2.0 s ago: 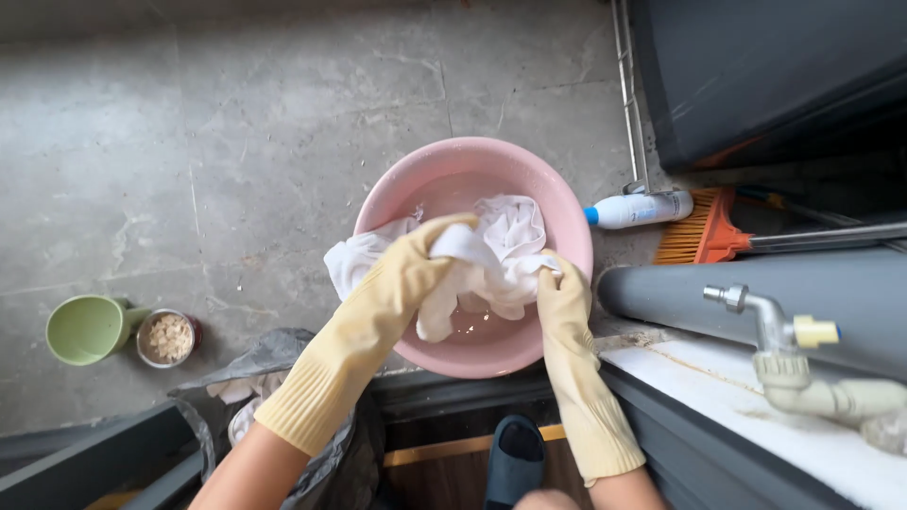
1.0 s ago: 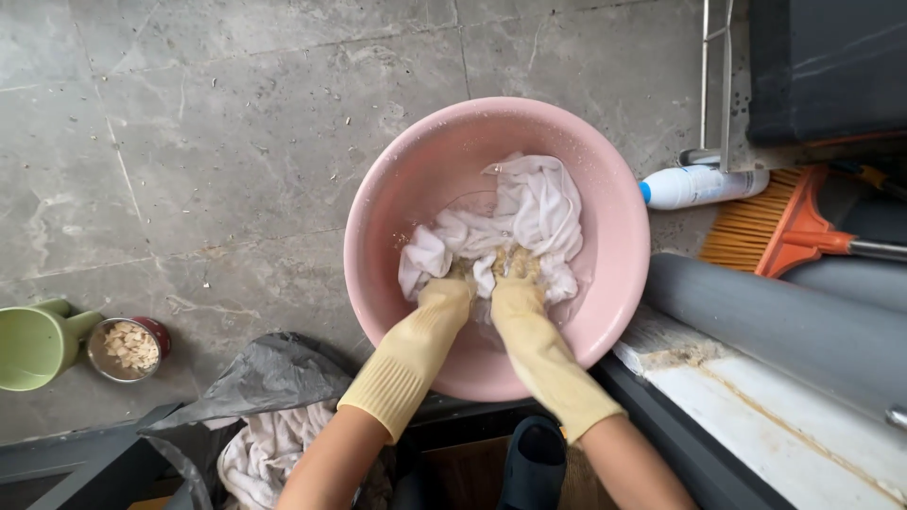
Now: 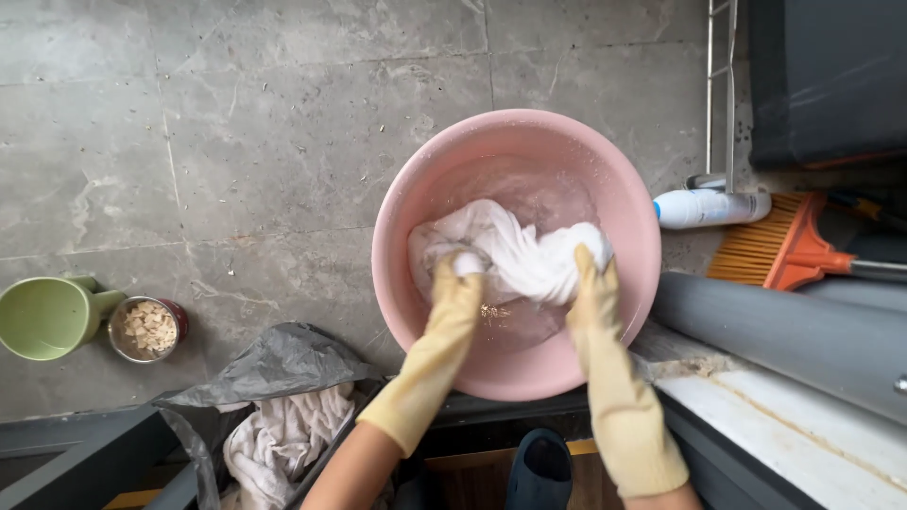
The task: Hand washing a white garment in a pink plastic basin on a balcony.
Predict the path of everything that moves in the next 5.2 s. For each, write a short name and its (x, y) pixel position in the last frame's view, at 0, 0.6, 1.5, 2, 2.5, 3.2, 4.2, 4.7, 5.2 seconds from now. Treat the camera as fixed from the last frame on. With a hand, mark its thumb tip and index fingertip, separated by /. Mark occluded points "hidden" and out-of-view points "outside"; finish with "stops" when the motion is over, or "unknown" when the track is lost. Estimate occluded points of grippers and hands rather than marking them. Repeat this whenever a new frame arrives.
white garment: (510, 255) (501, 220) (503, 244) (541, 244) (529, 236) (555, 286) (518, 241) (521, 235) (536, 225)
left hand: (466, 257)/(453, 247) (488, 235)/(490, 232) (491, 242)/(503, 255) (462, 245)/(463, 230) (524, 231)/(531, 168) (391, 209)/(387, 134) (482, 220)/(463, 193) (470, 215)/(483, 232) (500, 222)/(522, 239)
right hand: (577, 280)/(588, 247) (510, 208)/(523, 202) (519, 223)/(519, 224) (577, 242)/(623, 224) (514, 254)/(522, 241) (721, 241)/(727, 208) (549, 210)/(571, 197) (551, 210)/(551, 206) (518, 230)/(519, 236)

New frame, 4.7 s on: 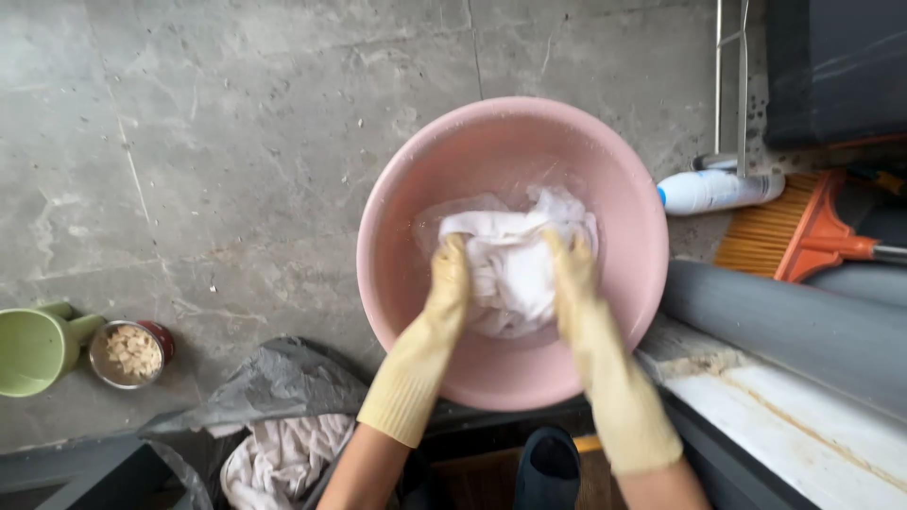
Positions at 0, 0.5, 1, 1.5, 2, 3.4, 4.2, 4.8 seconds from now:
white garment: (513, 259) (528, 245) (530, 247) (522, 277) (517, 271) (516, 254) (512, 266) (529, 273)
left hand: (457, 240)/(472, 256) (490, 246)/(514, 262) (501, 245)/(516, 265) (500, 246)/(514, 264) (450, 236)/(440, 194) (442, 264)/(420, 257) (455, 281)/(454, 273) (463, 274)/(458, 292)
right hand: (544, 233)/(544, 226) (509, 252)/(512, 255) (514, 266)/(515, 262) (534, 224)/(550, 214) (567, 250)/(601, 221) (559, 275)/(575, 279) (495, 324)/(534, 260) (581, 290)/(572, 268)

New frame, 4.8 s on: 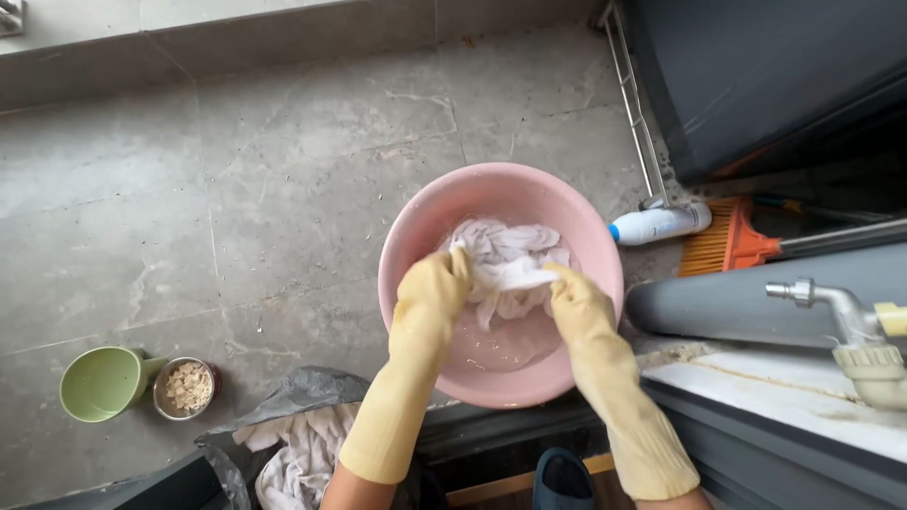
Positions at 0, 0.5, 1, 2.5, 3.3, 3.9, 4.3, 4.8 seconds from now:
white garment: (507, 265) (520, 272) (497, 282) (498, 277) (493, 269) (502, 261) (489, 249) (487, 254)
left hand: (454, 254)/(454, 278) (450, 240)/(454, 244) (482, 284)/(483, 271) (453, 256)/(455, 256) (493, 270)/(494, 266) (488, 259)/(502, 276) (481, 260)/(494, 275) (479, 260)/(486, 275)
right hand: (553, 283)/(544, 268) (569, 239)/(558, 235) (515, 270)/(510, 245) (570, 243)/(562, 239) (576, 242)/(538, 243) (514, 261)/(515, 266) (513, 255)/(509, 264) (507, 261)/(513, 271)

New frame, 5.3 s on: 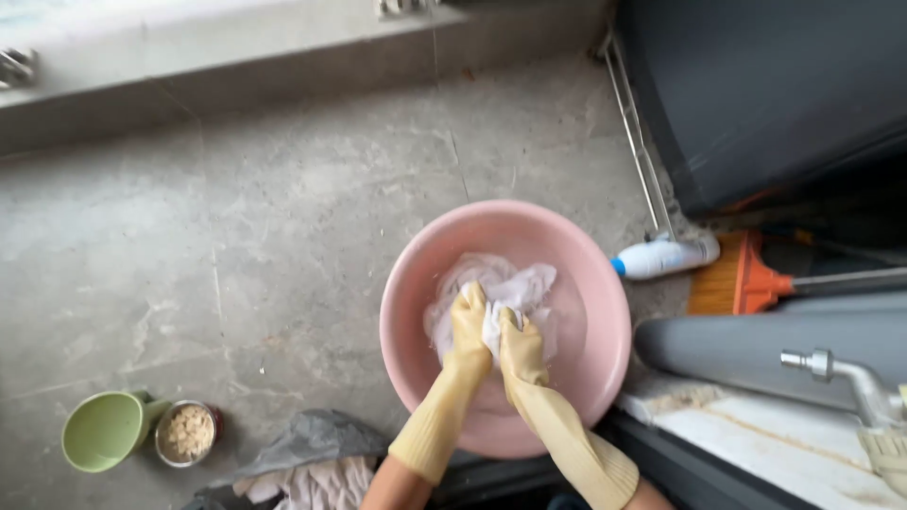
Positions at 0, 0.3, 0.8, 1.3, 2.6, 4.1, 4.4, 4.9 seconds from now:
white garment: (493, 295) (494, 290) (492, 304) (501, 299) (493, 322) (505, 281) (509, 288) (504, 298)
left hand: (483, 294)/(489, 311) (492, 293)/(501, 308) (493, 301)/(509, 310) (437, 280)/(430, 270) (398, 291)/(394, 271) (474, 266)/(467, 261) (480, 287)/(485, 291) (467, 302)/(468, 287)
right hand: (513, 298)/(508, 306) (513, 301)/(515, 302) (518, 301)/(524, 297) (566, 286)/(576, 276) (579, 302)/(581, 291) (543, 279)/(548, 284) (567, 283)/(564, 280) (579, 301)/(579, 285)

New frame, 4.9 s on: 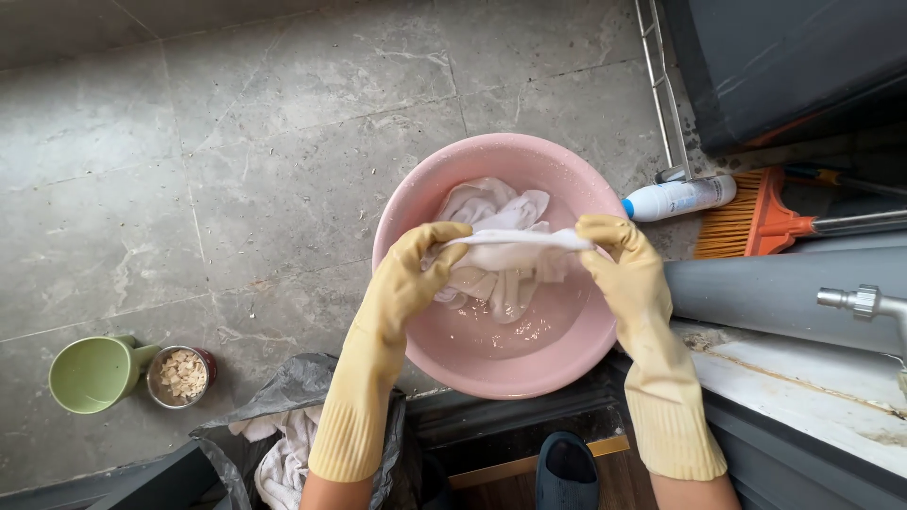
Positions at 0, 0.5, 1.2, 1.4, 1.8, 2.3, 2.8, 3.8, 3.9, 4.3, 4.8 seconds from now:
white garment: (502, 246) (494, 252) (488, 233) (494, 231) (487, 230) (485, 256) (463, 313) (498, 256) (504, 248) (495, 240) (490, 236)
left hand: (461, 250)/(464, 234) (458, 265)/(464, 240) (506, 265)/(504, 255) (496, 247)/(497, 250) (509, 261)/(508, 263) (414, 236)/(422, 232) (358, 259)/(384, 257) (434, 211)/(432, 197) (458, 218)/(464, 215) (488, 274)/(477, 229) (473, 263)/(474, 238)
right hand: (581, 250)/(582, 234) (552, 261)/(553, 258) (520, 241)/(515, 249) (507, 255)/(505, 256) (514, 244)/(510, 260) (515, 285)/(518, 278) (519, 306)/(524, 273) (594, 201)/(592, 206) (554, 219)/(553, 215) (494, 273)/(506, 226) (512, 254)/(515, 245)

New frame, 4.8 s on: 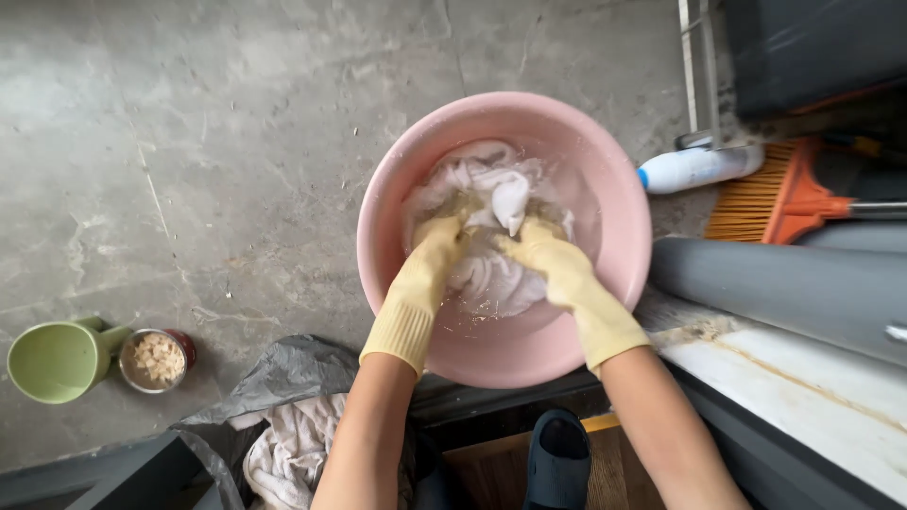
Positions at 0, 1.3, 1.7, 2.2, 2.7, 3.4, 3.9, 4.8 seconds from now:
white garment: (492, 224) (500, 253) (473, 262) (491, 283) (476, 293) (489, 313) (544, 323) (493, 237)
left hand: (471, 253)/(473, 225) (460, 253)/(468, 230) (502, 312)/(494, 289) (524, 305)/(518, 266) (450, 300)/(454, 279) (431, 283)/(445, 256) (360, 290)/(367, 255) (459, 242)/(448, 226)
right hand: (514, 244)/(518, 233) (540, 225)/(551, 221) (522, 282)/(540, 260) (562, 249)/(574, 256) (548, 268)/(575, 238) (564, 308)/(578, 307) (767, 252)/(766, 252) (522, 246)/(534, 219)

